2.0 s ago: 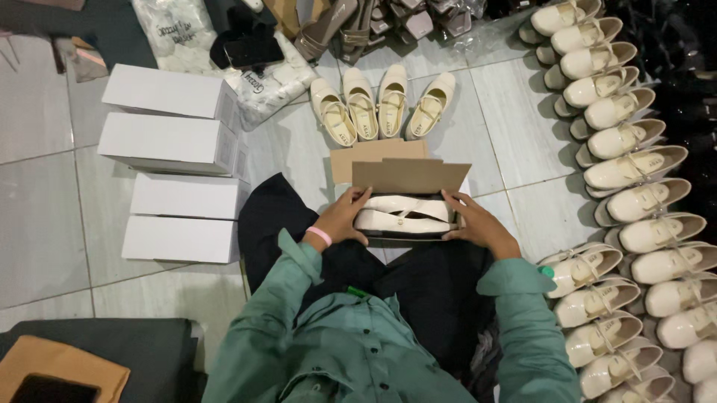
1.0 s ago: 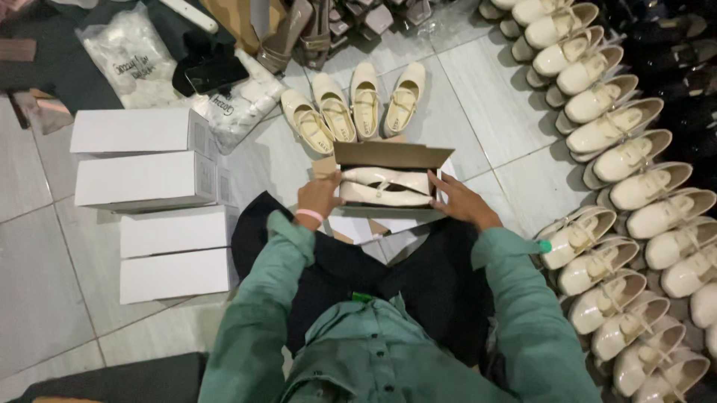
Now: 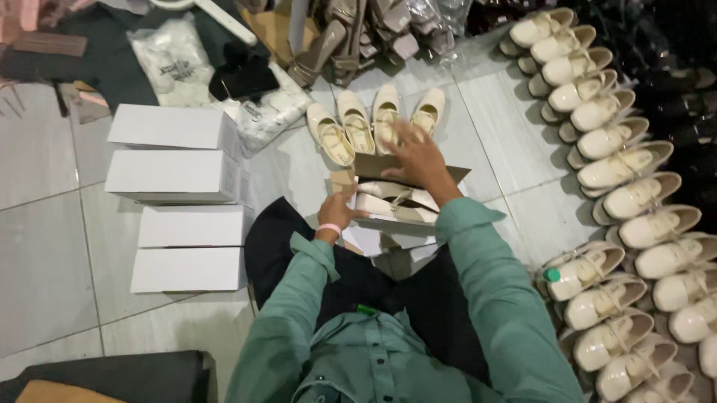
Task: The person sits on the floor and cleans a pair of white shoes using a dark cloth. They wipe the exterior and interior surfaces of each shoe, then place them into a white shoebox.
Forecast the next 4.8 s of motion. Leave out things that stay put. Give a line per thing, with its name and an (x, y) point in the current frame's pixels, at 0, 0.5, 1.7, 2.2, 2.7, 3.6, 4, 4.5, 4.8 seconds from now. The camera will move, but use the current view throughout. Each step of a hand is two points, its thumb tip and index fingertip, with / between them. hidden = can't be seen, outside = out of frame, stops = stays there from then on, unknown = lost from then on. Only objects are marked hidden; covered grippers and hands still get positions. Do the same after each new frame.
white shoebox with shoes inside: (401, 198) (398, 200) (400, 205) (400, 201) (398, 202) (312, 214) (149, 235) (159, 223) (156, 237)
left hand: (370, 215)/(357, 183) (359, 215)/(341, 182) (370, 208)/(381, 200) (380, 222)/(384, 212) (370, 226)/(383, 215) (336, 239)/(293, 235) (143, 233)/(133, 253) (176, 225)/(159, 240) (187, 240)/(157, 252)
right hand: (386, 173)/(384, 137) (410, 219)/(392, 200) (428, 230)/(413, 221) (426, 227)/(414, 217) (429, 227)/(413, 214) (347, 247)/(345, 191) (289, 302)/(277, 277) (317, 283)/(312, 267) (211, 243)/(204, 203)

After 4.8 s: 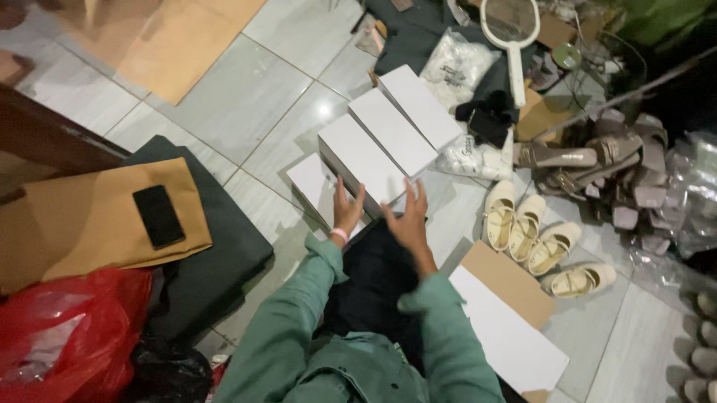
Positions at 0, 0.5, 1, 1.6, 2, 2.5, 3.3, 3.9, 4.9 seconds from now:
white shoebox with shoes inside: (361, 163) (353, 186) (351, 185) (368, 172) stops
white shoebox with brown interior: (510, 330) (510, 330) (510, 330) (510, 330) (530, 333) (540, 368) (539, 360) (535, 350) (536, 361)
left hand: (367, 182)/(338, 169) (359, 151)/(336, 117) (358, 151)/(341, 117) (440, 270)/(453, 262) (477, 334)/(493, 342) (497, 342)/(511, 309) (504, 337)/(519, 329) (502, 319)/(512, 329) (547, 320)/(551, 308)
right hand: (381, 201)/(408, 173) (400, 133)/(434, 114) (399, 131)/(420, 110) (467, 376)/(467, 369) (470, 371)/(472, 363) (512, 397)/(528, 388) (516, 345)/(521, 354) (544, 386)/(562, 379) (568, 386)/(586, 390)

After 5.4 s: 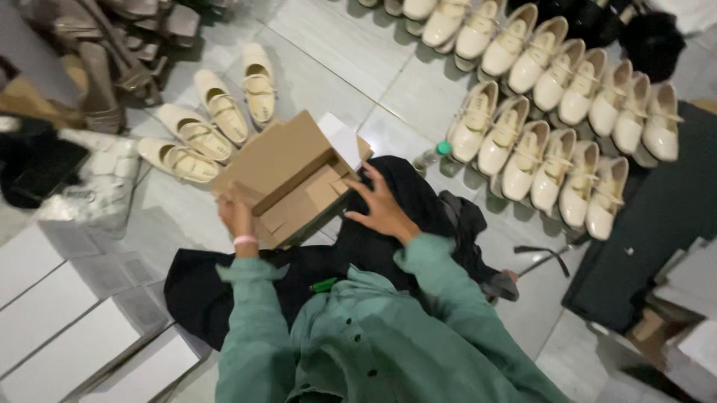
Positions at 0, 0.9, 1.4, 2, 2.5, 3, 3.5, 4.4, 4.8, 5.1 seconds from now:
dark cleaning cloth: (470, 252) (489, 251) (459, 271) (503, 263) (479, 251) (471, 237) (460, 175) (482, 193) (448, 193) (429, 141)
clear bottle with green cap: (431, 157) (431, 157) (431, 157) (431, 157) (431, 157) (431, 157) (431, 153) (473, 175) (472, 152) (420, 115)
cream Mary Jane shoe: (474, 121) (474, 121) (474, 121) (474, 121) (474, 121) (474, 121) (474, 121) (374, 91) (217, 355) (263, 297)
cream Mary Jane shoe: (502, 135) (502, 135) (502, 135) (502, 135) (502, 135) (502, 135) (502, 135) (403, 136) (268, 333) (271, 337)
left hand: (230, 179)/(229, 181) (456, 247)/(443, 235) (433, 270)/(445, 246) (460, 241)/(467, 218) (450, 203)/(451, 199) (440, 255)/(443, 249) (428, 144)/(427, 131) (420, 93)/(416, 86) (252, 308)/(242, 300) (303, 287)/(276, 276)
right hand: (353, 213)/(350, 184) (489, 313)/(483, 294) (450, 270)/(451, 245) (511, 261)/(509, 250) (503, 271)/(486, 263) (482, 198)/(489, 192) (431, 157)/(456, 136) (513, 172)/(505, 169) (497, 141)/(482, 137) (432, 90)/(439, 99)

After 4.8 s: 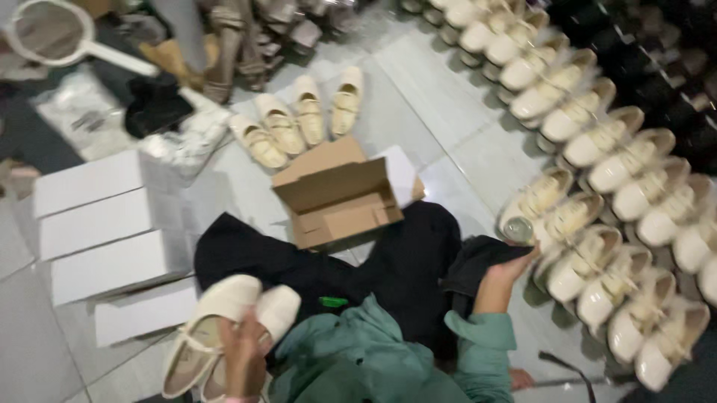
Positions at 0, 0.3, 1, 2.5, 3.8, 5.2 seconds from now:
dark cleaning cloth: (476, 266) (481, 210) (454, 186) (504, 329) (444, 258) (462, 258)
clear bottle with green cap: (518, 232) (474, 179) (432, 175) (448, 178) stops
cream Mary Jane shoe: (211, 330) (267, 292) (265, 276) (406, 272) (405, 259) (406, 269)
left hand: (254, 305)/(249, 293) (307, 301)/(287, 279) (324, 258)/(304, 259) (389, 267)/(423, 269) (394, 246)/(429, 249) (425, 298)/(431, 255)
right hand: (546, 232)/(532, 221) (496, 161)/(500, 171) (443, 177)/(455, 173) (497, 318)/(508, 322) (436, 259)/(447, 267) (447, 257)/(453, 271)

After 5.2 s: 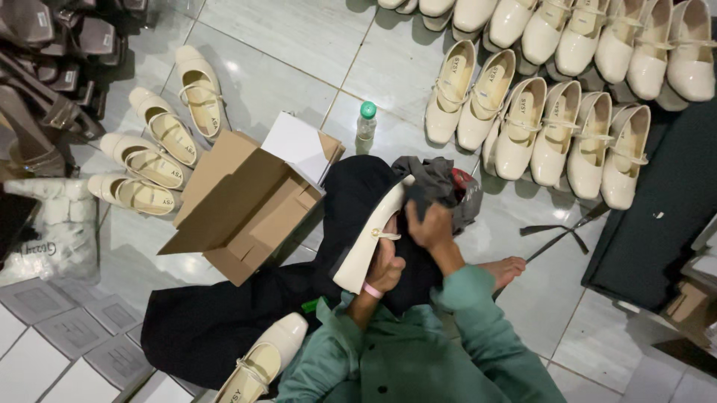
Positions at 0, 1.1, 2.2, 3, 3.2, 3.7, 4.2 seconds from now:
dark cleaning cloth: (420, 198) (416, 183) (409, 177) (377, 207) (381, 189) (377, 219) (365, 236)
cream Mary Jane shoe: (372, 235) (360, 214) (349, 213) (357, 215) (355, 224) (356, 218) (354, 212)
left hand: (398, 266)/(388, 213) (331, 216)/(368, 195) (341, 205)/(361, 194) (309, 214)/(358, 186) (306, 212)/(361, 187) (303, 206)/(357, 185) (316, 213)/(350, 190)
right hand: (405, 205)/(417, 214) (412, 189)/(418, 187) (395, 179)/(400, 171) (371, 219)/(381, 212) (379, 202)/(398, 202) (379, 233)/(394, 225) (361, 254)/(374, 254)

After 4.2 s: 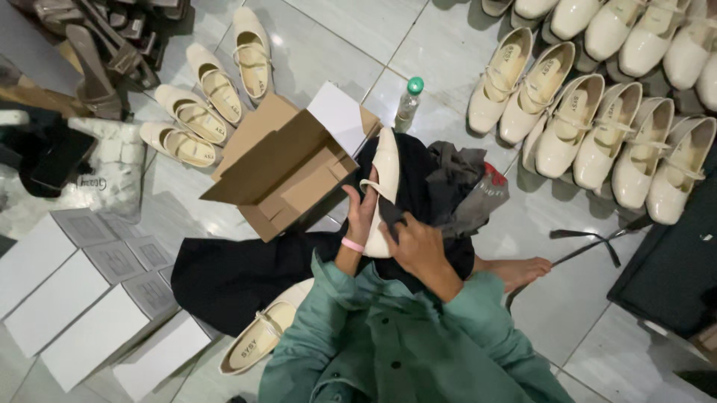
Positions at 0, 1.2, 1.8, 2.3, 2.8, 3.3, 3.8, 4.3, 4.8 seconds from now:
dark cleaning cloth: (391, 216) (392, 244) (435, 104) (431, 102) (468, 106) (469, 145) (452, 98) (414, 230) (392, 216)
clear bottle with green cap: (409, 104) (409, 104) (406, 104) (406, 104) (422, 110) (466, 96) (430, 99) stops
left hand: (346, 188)/(381, 171) (335, 186)/(380, 168) (345, 196)/(377, 177) (346, 195)/(377, 185) (374, 184)/(379, 174) (370, 199)/(366, 198) (395, 221)/(370, 191) (392, 224)/(381, 179) (409, 252)/(377, 187)
right hand: (386, 232)/(399, 235) (400, 260)/(405, 250) (404, 114)/(435, 97) (405, 101)/(420, 84) (439, 95)/(451, 96) (501, 100)/(487, 112) (430, 96)/(446, 93) (430, 252)/(429, 240) (399, 238)/(401, 219)

